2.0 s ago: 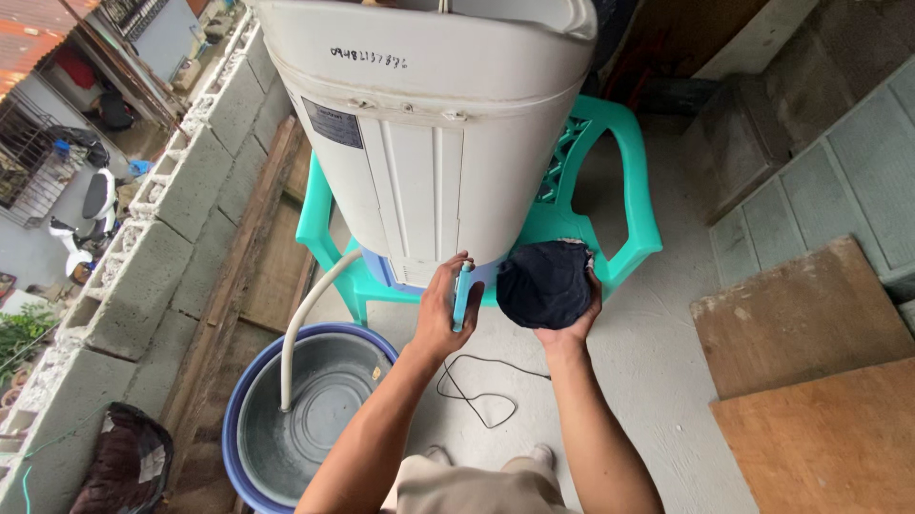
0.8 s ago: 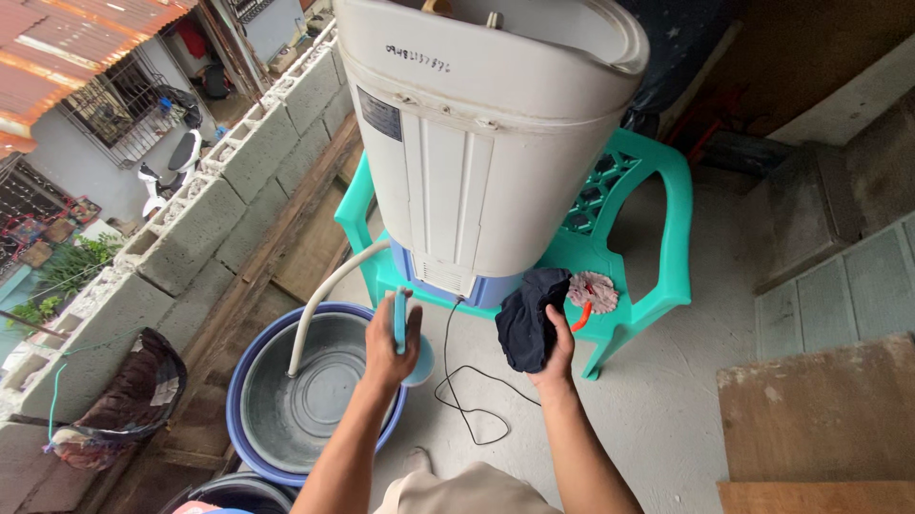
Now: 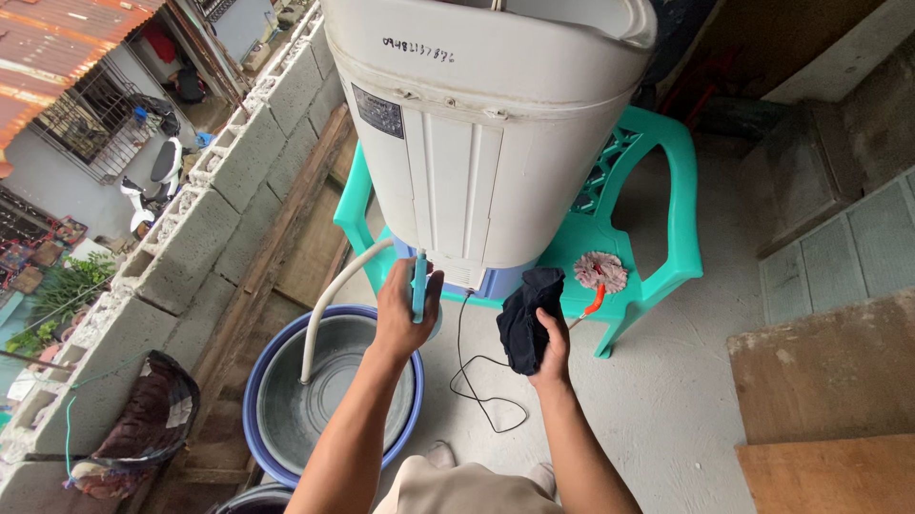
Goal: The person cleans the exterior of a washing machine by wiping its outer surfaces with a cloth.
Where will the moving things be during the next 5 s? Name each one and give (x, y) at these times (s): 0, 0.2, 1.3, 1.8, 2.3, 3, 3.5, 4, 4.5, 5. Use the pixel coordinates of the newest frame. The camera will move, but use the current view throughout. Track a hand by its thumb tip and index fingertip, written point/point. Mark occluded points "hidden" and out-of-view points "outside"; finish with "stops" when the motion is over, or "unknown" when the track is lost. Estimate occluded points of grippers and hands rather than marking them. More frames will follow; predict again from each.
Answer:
light blue spray bottle: (422, 297) (415, 288) (498, 333) (564, 290) (574, 294) (570, 282) (567, 273) stops
dark navy cloth: (529, 320) (523, 323) (584, 314) (634, 298) (647, 302) (476, 179) (436, 56) (472, 49) (414, 40) (389, 11)
left hand: (439, 274)/(427, 261) (427, 258)/(415, 247) (512, 311)/(501, 306) (583, 282)/(559, 259) (580, 307)/(562, 274) (460, 194)/(460, 181) (460, 92)/(438, 53) (505, 74)/(464, 15) (431, 25)/(372, 20) outside/(338, 1)
right hand: (541, 311)/(532, 284) (532, 314)/(526, 288) (593, 303)/(589, 288) (663, 281)/(629, 278) (673, 288)/(647, 291) (520, 165)/(529, 148) (501, 46)/(523, 6) (524, 49)/outside (551, 63)/outside (646, 13)/outside

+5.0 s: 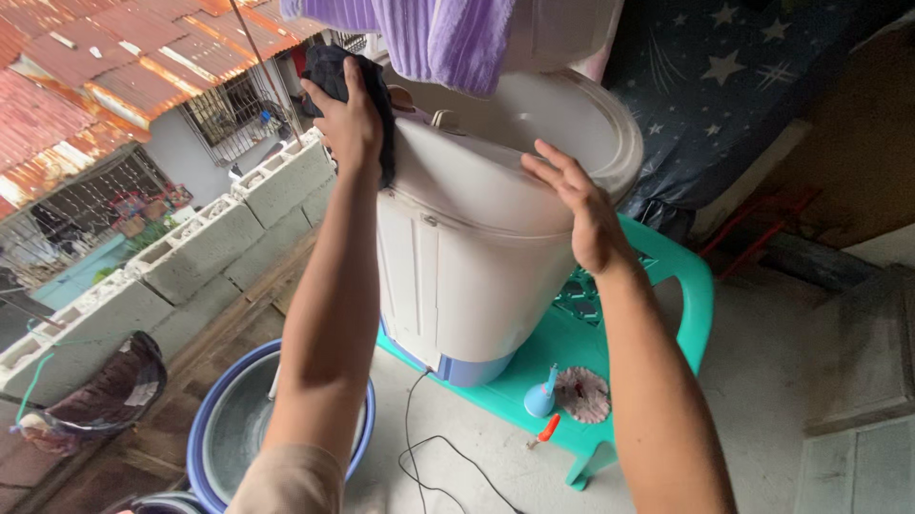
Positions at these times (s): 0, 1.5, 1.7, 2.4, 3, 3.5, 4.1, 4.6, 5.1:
dark navy cloth: (352, 109) (497, 178) (458, 169) (462, 195) (483, 167) (453, 166) (340, 138) (269, 104) (326, 129)
left hand: (356, 76)/(308, 89) (539, 222)/(531, 153) (491, 217)/(511, 161) (514, 225)/(533, 169) (536, 198)/(557, 141) (482, 210)/(503, 169) (395, 157)/(377, 97) (284, 91)/(261, 34) (368, 166)/(356, 100)
right hand: (571, 188)/(545, 141) (500, 234)/(531, 172) (493, 241)/(564, 158) (479, 240)/(556, 169) (485, 239)/(575, 170) (500, 251)/(580, 168) (361, 213)/(406, 132) (384, 229)/(433, 143) (387, 223)/(443, 135)

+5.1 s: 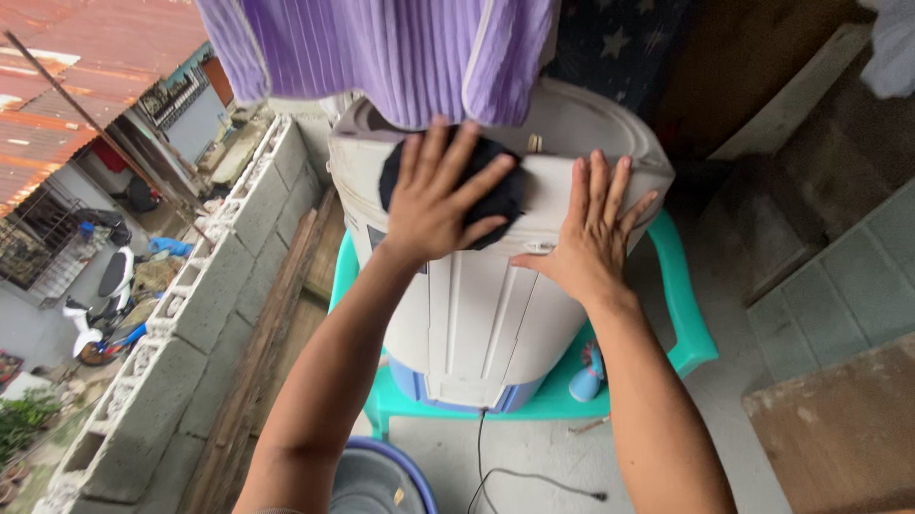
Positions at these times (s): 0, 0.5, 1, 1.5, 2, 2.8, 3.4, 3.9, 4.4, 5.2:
dark navy cloth: (452, 187) (429, 172) (425, 144) (399, 228) (417, 172) (441, 236) (471, 246) (496, 271) (507, 264) (545, 284)
left hand: (499, 212)/(497, 148) (461, 158)/(409, 116) (439, 123)/(386, 79) (383, 207)/(368, 198) (414, 154)/(382, 117) (441, 230)/(398, 205) (480, 253)/(446, 224) (488, 259)/(445, 256) (499, 258)/(459, 258) (540, 281)/(500, 284)
right hand: (516, 261)/(587, 158) (549, 230)/(603, 100) (543, 225)/(609, 107) (529, 240)/(597, 147) (522, 238)/(595, 144) (522, 237)/(594, 141) (532, 244)/(589, 140) (572, 271)/(564, 200) (578, 270)/(570, 213) (586, 266)/(572, 221)

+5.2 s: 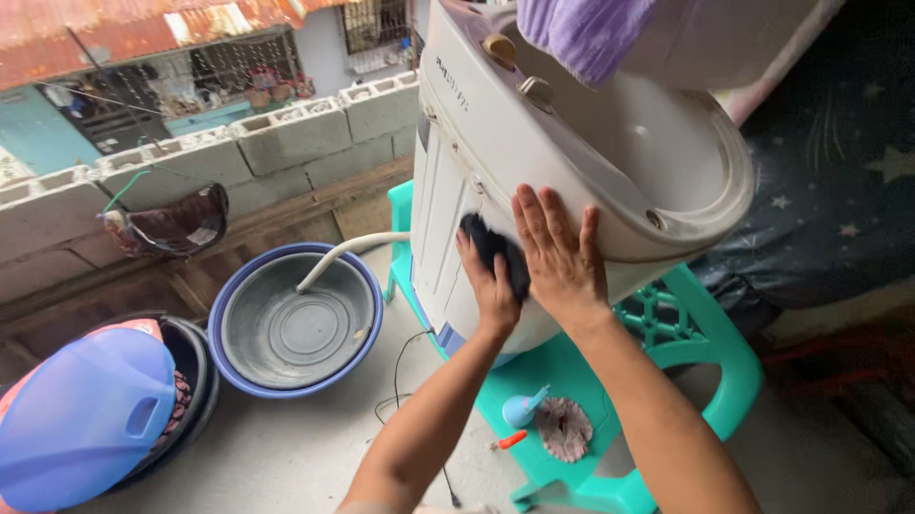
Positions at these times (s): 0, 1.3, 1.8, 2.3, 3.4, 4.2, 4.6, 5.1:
dark navy cloth: (496, 254) (489, 200) (525, 244) (503, 259) (436, 225) (474, 127) (524, 244) (508, 272)
left hand: (491, 246)/(461, 223) (475, 206)/(457, 174) (505, 235)/(493, 204) (502, 255)/(482, 228) (437, 202)/(416, 191) (470, 125)/(462, 99) (552, 259)/(522, 219) (516, 267)/(480, 244)
right hand: (531, 261)/(516, 194) (529, 254)/(505, 150) (562, 224)/(543, 153) (555, 239)/(529, 164) (500, 259)/(527, 170) (507, 251)/(591, 180) (584, 259)/(597, 193) (584, 269)/(587, 197)

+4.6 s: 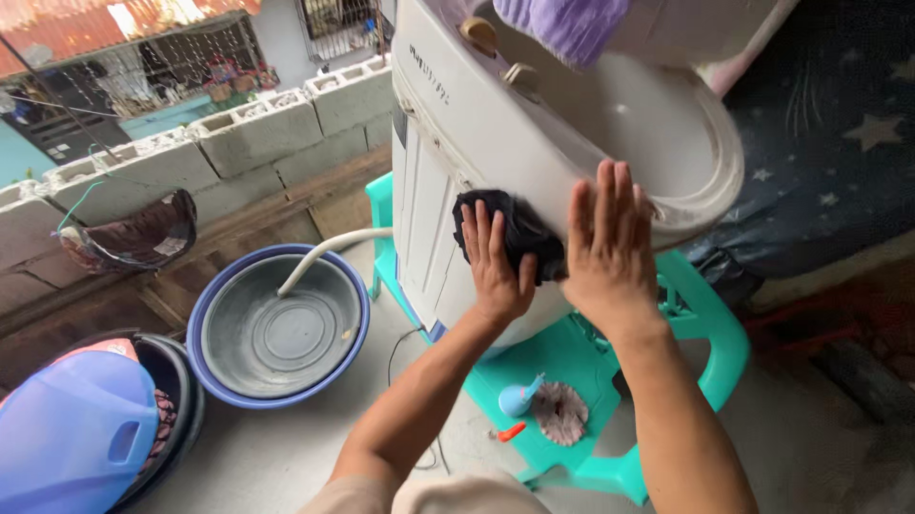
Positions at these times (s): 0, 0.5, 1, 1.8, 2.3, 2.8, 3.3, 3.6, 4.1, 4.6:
dark navy cloth: (509, 234) (493, 264) (487, 285) (532, 204) (529, 248) (527, 193) (426, 165) (429, 142) (431, 116) (463, 91)
left hand: (540, 249)/(506, 208) (501, 258)/(463, 235) (497, 275)/(460, 253) (564, 216)/(531, 174) (566, 255)/(538, 219) (533, 170)/(473, 140) (444, 137)/(417, 116) (439, 97)/(410, 73) (430, 84)/(399, 39) (503, 110)/(514, 90)
right hand: (572, 247)/(585, 178) (572, 258)/(574, 182) (610, 233)/(596, 180) (607, 241)/(608, 190) (605, 247)/(607, 194) (578, 278)/(605, 196) (531, 254)/(542, 172) (496, 206)/(513, 122) (490, 137)/(511, 92) (508, 138)/(518, 126)

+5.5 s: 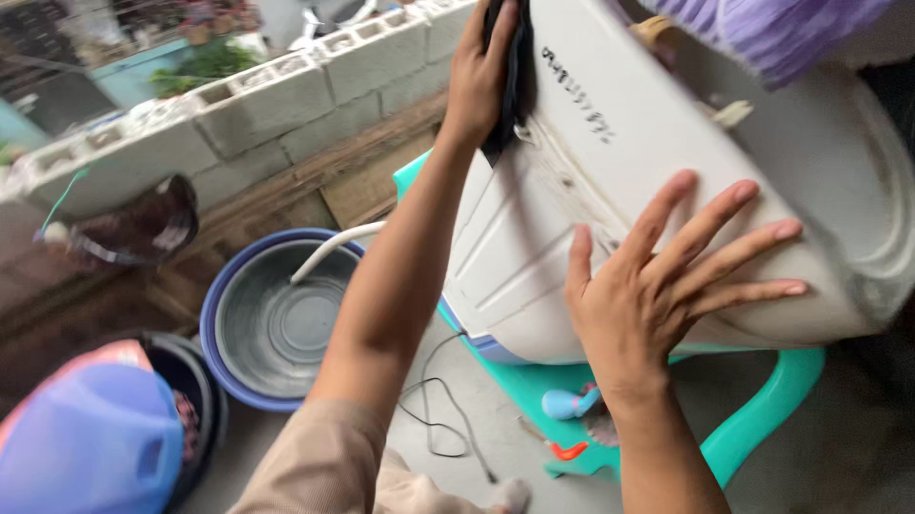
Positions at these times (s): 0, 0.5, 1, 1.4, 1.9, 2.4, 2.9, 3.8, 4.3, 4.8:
dark navy cloth: (508, 74) (515, 53) (541, 50) (500, 183) (462, 209) (492, 215) (588, 286) (503, 136) (486, 118) (465, 183)
left hand: (504, 26)/outside (510, 8)/outside outside (503, 133)/(486, 93) (478, 201)/(454, 151) (522, 231)/(506, 178) (621, 322)/(626, 279) (500, 132)/(478, 76) (481, 98)/(480, 49) (465, 151)/(450, 114)
right hand: (585, 244)/(686, 186) (545, 222)/(589, 164) (573, 244)/(582, 161) (528, 274)/(568, 207) (500, 299)/(536, 261) (546, 334)/(560, 298) (601, 388)/(619, 353) (498, 280)/(501, 237) (503, 245)/(504, 211) (507, 246)/(508, 212)

